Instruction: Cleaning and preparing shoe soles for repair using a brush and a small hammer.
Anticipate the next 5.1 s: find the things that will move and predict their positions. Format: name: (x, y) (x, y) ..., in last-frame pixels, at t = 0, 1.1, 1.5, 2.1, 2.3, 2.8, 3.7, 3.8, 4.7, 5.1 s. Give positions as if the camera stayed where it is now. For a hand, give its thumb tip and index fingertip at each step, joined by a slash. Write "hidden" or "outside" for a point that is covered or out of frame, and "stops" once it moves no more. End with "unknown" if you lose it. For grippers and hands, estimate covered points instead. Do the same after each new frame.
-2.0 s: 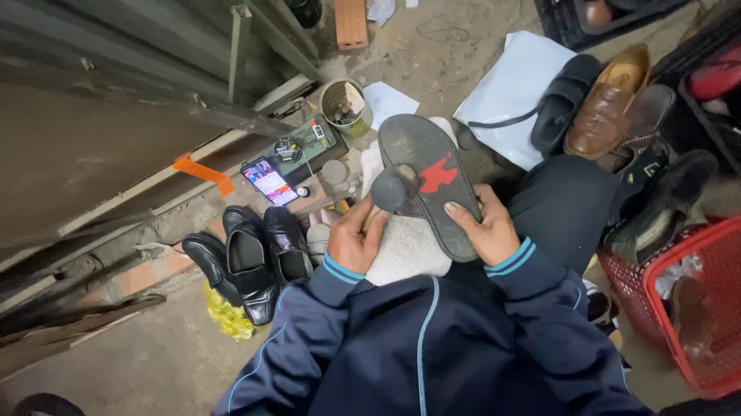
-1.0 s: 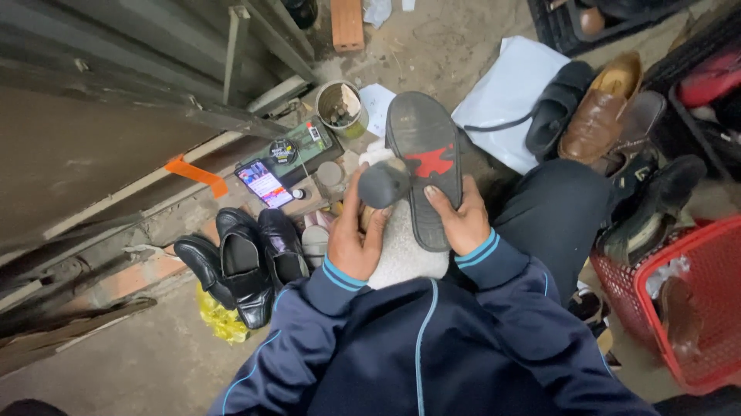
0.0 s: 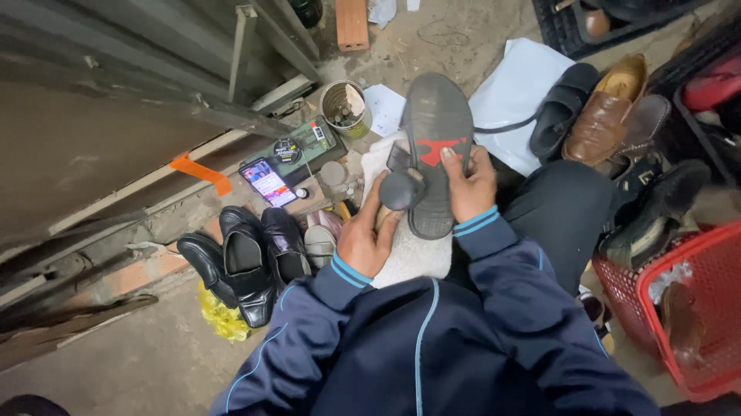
black slide sandal with red sole logo: (438, 156) (453, 153) (455, 155) (461, 153) (459, 156) (458, 152) (461, 159) (460, 160) (482, 178) (431, 197)
black rubber mallet with wooden handle: (397, 196) (397, 203) (389, 208) (382, 219) (396, 228) (395, 227) (383, 221) (382, 219) (368, 209) (375, 202)
left hand: (395, 211)/(381, 173) (395, 221)/(380, 181) (386, 226)/(372, 185) (378, 238)/(364, 197) (386, 247)/(377, 209) (390, 246)/(377, 203) (380, 236)/(370, 201) (377, 237)/(368, 202) (368, 226)/(351, 189) (373, 219)/(356, 184)
right hand: (451, 153)/(457, 160) (450, 136)/(458, 135) (453, 142)/(466, 133) (459, 141)/(472, 137) (457, 140)/(472, 135) (472, 134)/(480, 125) (476, 141)/(491, 134) (476, 142)/(494, 132) (404, 230)/(402, 170) (405, 223)/(416, 169)

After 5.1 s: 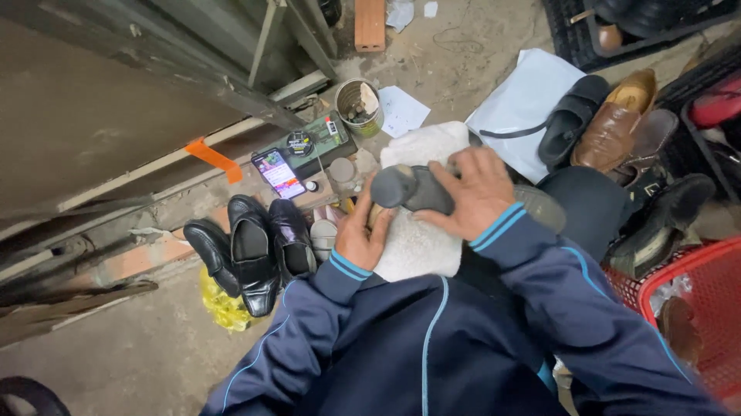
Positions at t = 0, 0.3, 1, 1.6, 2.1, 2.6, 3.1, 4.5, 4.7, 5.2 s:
black slide sandal with red sole logo: (446, 191) (463, 228) (463, 230) (464, 237) (465, 235) (466, 237) (463, 206) (455, 174) (455, 171) (453, 164)
black rubber mallet with wooden handle: (390, 192) (402, 187) (409, 176) (413, 180) (414, 185) (410, 172) (388, 148) (406, 171) (411, 173) (408, 166)
left hand: (388, 209)/(373, 173) (399, 205)/(385, 167) (407, 198)/(401, 179) (413, 194)/(407, 174) (413, 202)/(406, 181) (402, 193)/(405, 187) (390, 167)/(395, 186) (404, 188)/(400, 176) (415, 185)/(406, 178) (407, 180)/(401, 162)
right hand: (418, 215)/(432, 163) (438, 220)/(455, 170) (439, 211)/(463, 188) (436, 211)/(464, 183) (436, 212)/(464, 184) (438, 210)/(467, 182) (448, 167)/(479, 155) (464, 132)/(483, 148) (465, 130)/(480, 146) (452, 144)/(476, 137)

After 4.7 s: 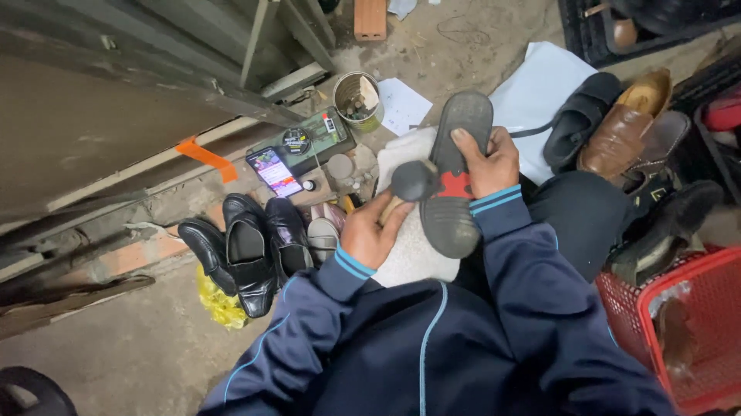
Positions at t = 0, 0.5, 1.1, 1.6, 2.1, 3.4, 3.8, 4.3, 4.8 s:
black slide sandal with red sole logo: (456, 176) (455, 169) (460, 152) (466, 147) (476, 157) (488, 157) (490, 161) (495, 169) (500, 193)
black rubber mallet with wooden handle: (411, 186) (408, 179) (392, 177) (399, 194) (402, 201) (396, 200) (410, 205) stops
left hand: (416, 200)/(406, 191) (407, 195)/(401, 174) (394, 194)/(393, 188) (396, 214)/(390, 204) (399, 219)/(393, 197) (389, 222)/(385, 202) (402, 226)/(394, 201) (409, 219)/(401, 194) (407, 219)/(399, 192)
right hand: (468, 133)/(483, 150) (454, 149)/(480, 140) (474, 129)/(497, 134) (481, 125)/(507, 131) (479, 136)/(496, 137) (504, 143)/(512, 135) (513, 152)/(518, 142) (515, 162)/(521, 152) (523, 197)/(515, 196)

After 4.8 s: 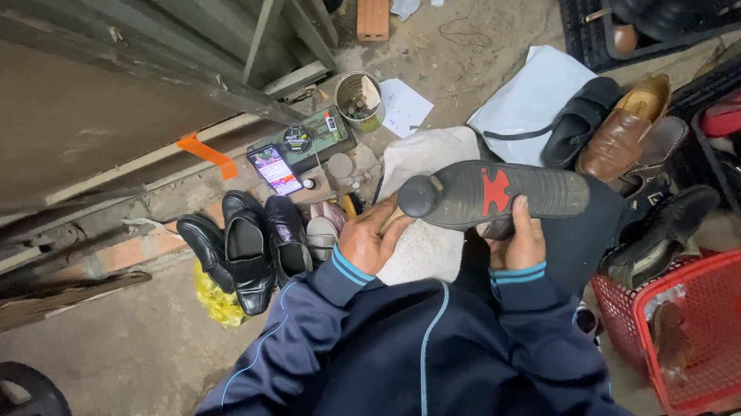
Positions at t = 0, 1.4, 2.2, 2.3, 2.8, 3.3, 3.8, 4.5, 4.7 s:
black slide sandal with red sole logo: (500, 193) (491, 222) (480, 219) (479, 218) (479, 220) (477, 221) (466, 217) stops
black rubber mallet with wooden handle: (415, 200) (416, 194) (392, 186) (394, 193) (392, 209) (402, 209) (395, 161) (402, 191) (409, 196)
left hand: (408, 217)/(401, 190) (413, 210)/(407, 189) (381, 209)/(381, 194) (389, 216)/(383, 212) (390, 226)/(392, 214) (398, 225)/(396, 213) (397, 182)/(389, 170) (393, 218)/(392, 199) (400, 216)/(398, 197)
right hand: (524, 197)/(515, 196) (462, 215)/(480, 178) (456, 199)/(475, 174) (454, 199)/(472, 174) (454, 198)/(474, 179) (451, 201)/(472, 183) (439, 176)/(469, 159) (445, 173)/(479, 160) (450, 175)/(478, 161)

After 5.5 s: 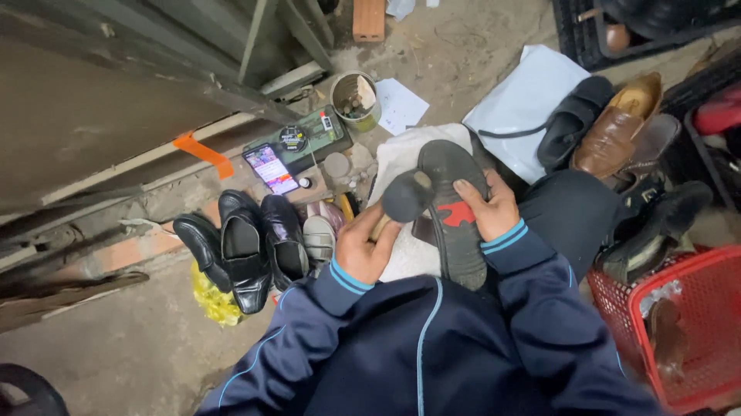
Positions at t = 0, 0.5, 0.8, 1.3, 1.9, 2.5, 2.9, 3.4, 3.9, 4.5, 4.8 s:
black slide sandal with red sole logo: (454, 215) (457, 216) (453, 193) (455, 170) (459, 154) (461, 149) (465, 138) (478, 126) (486, 137) (489, 148) (488, 157)
black rubber mallet with wooden handle: (403, 201) (412, 203) (409, 177) (411, 170) (407, 171) (408, 174) (405, 168) (404, 183) (405, 182) (402, 188) (403, 196)
left hand: (396, 219)/(391, 196) (405, 220)/(399, 197) (408, 194)/(402, 172) (408, 184)/(399, 165) (403, 190)/(395, 168) (406, 191)/(405, 172) (401, 184)/(397, 166) (399, 199)/(390, 182) (397, 196)/(391, 173) (395, 205)/(388, 183) (394, 215)/(388, 197)
right hand: (447, 176)/(467, 163) (453, 177)/(474, 165) (458, 156)/(472, 161) (461, 134)/(476, 142) (469, 117)/(482, 128) (460, 115)/(475, 121) (466, 108)/(505, 101) (486, 98)/(522, 98) (502, 128)/(510, 120) (506, 141)/(539, 131) (507, 153)/(544, 143)

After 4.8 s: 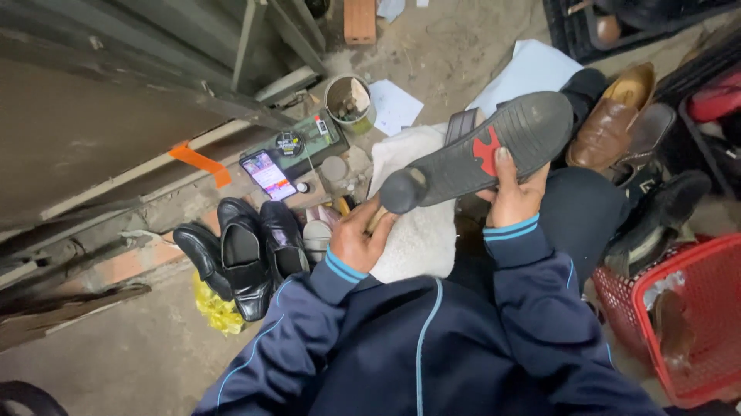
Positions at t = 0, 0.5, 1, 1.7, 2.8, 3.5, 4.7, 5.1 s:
black slide sandal with red sole logo: (484, 151) (482, 149) (488, 159) (481, 183) (458, 220) (459, 221) (460, 202) (444, 165)
black rubber mallet with wooden handle: (399, 194) (399, 199) (388, 186) (394, 191) (409, 185) (394, 179) (404, 172) (388, 160)
left hand: (391, 214)/(384, 196) (390, 220)/(383, 205) (385, 210)/(379, 218) (381, 218)/(383, 203) (401, 204)/(395, 179) (385, 205)/(385, 190) (405, 191)/(401, 180) (388, 185)/(384, 173)
right hand: (502, 146)/(540, 134) (504, 144)/(536, 132) (529, 130)/(528, 132) (532, 176)/(527, 166) (428, 219)/(441, 149) (433, 217)/(448, 146) (458, 170)/(478, 134) (454, 127)/(483, 107)

